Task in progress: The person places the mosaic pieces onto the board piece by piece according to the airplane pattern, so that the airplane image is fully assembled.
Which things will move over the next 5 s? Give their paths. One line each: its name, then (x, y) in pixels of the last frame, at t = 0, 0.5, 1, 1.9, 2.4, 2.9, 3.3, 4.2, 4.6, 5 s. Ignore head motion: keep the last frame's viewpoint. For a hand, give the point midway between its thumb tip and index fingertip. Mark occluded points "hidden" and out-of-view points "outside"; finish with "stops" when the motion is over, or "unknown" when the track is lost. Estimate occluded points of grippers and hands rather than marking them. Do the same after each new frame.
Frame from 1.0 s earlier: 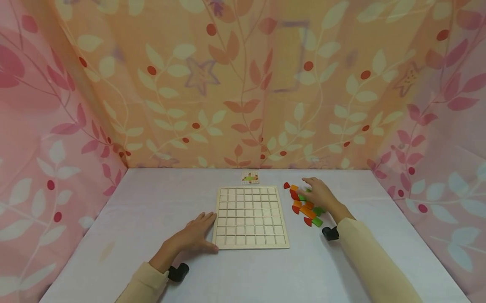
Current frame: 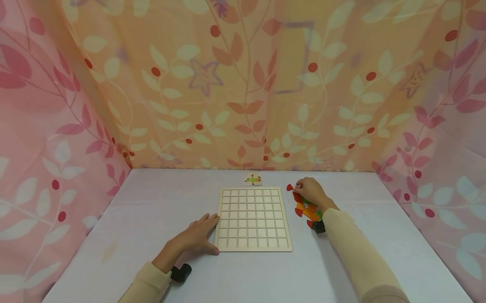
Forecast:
orange square tile: (298, 189) (298, 189) (298, 189) (292, 193) (286, 201) (281, 207) (278, 211) stops
right hand: (295, 189) (297, 190) (297, 192) (291, 196) (283, 204) (279, 210) (277, 215) stops

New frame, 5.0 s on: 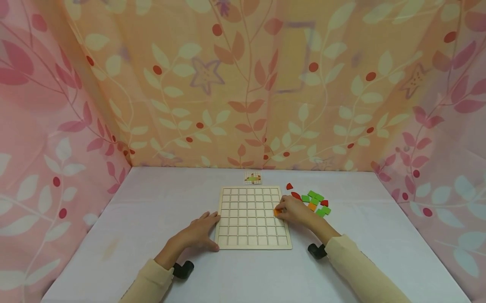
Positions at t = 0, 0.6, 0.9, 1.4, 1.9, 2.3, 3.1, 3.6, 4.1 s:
right hand: (275, 216) (280, 208) (285, 204) (295, 197) (303, 195) (302, 193) (289, 186) stops

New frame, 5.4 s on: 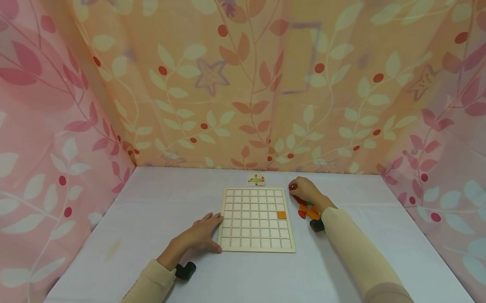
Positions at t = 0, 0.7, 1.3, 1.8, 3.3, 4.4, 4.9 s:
red quarter-circle tile: (293, 187) (292, 189) (288, 193) (285, 197) (280, 204) stops
right hand: (288, 191) (288, 192) (284, 196) (281, 200) (277, 208) (296, 197) (318, 196)

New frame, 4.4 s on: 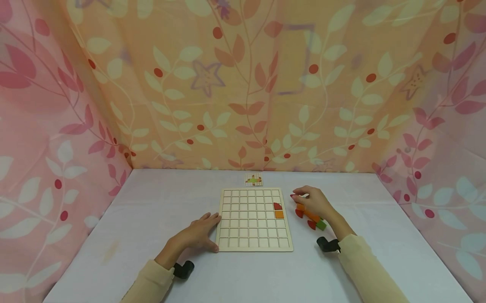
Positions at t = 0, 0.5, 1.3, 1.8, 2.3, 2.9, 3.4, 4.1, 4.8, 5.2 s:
red quarter-circle tile: hidden hidden (326, 204) (328, 203) (329, 204) (332, 207) stops
right hand: (293, 196) (314, 195) (325, 205) (329, 206) (328, 206) (332, 209) stops

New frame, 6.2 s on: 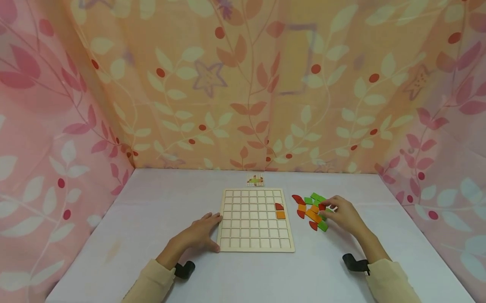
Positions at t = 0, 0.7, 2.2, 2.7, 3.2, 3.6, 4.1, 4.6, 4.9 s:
red quarter-circle tile: (322, 207) (307, 209) (284, 218) (282, 220) stops
right hand: (320, 211) (304, 212) (281, 224) (279, 226) (279, 227) (278, 227) (276, 227) (278, 227) (280, 224)

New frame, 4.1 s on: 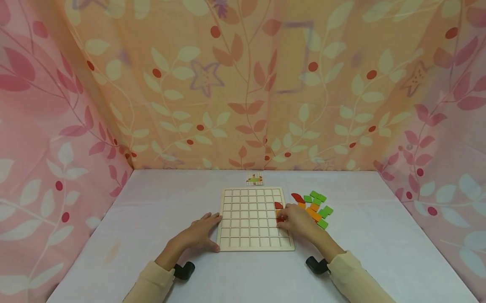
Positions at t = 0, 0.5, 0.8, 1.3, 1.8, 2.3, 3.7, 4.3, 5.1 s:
right hand: (276, 225) (277, 226) (280, 223) (293, 212) (303, 211) (305, 213) (317, 213) (316, 214) (313, 210)

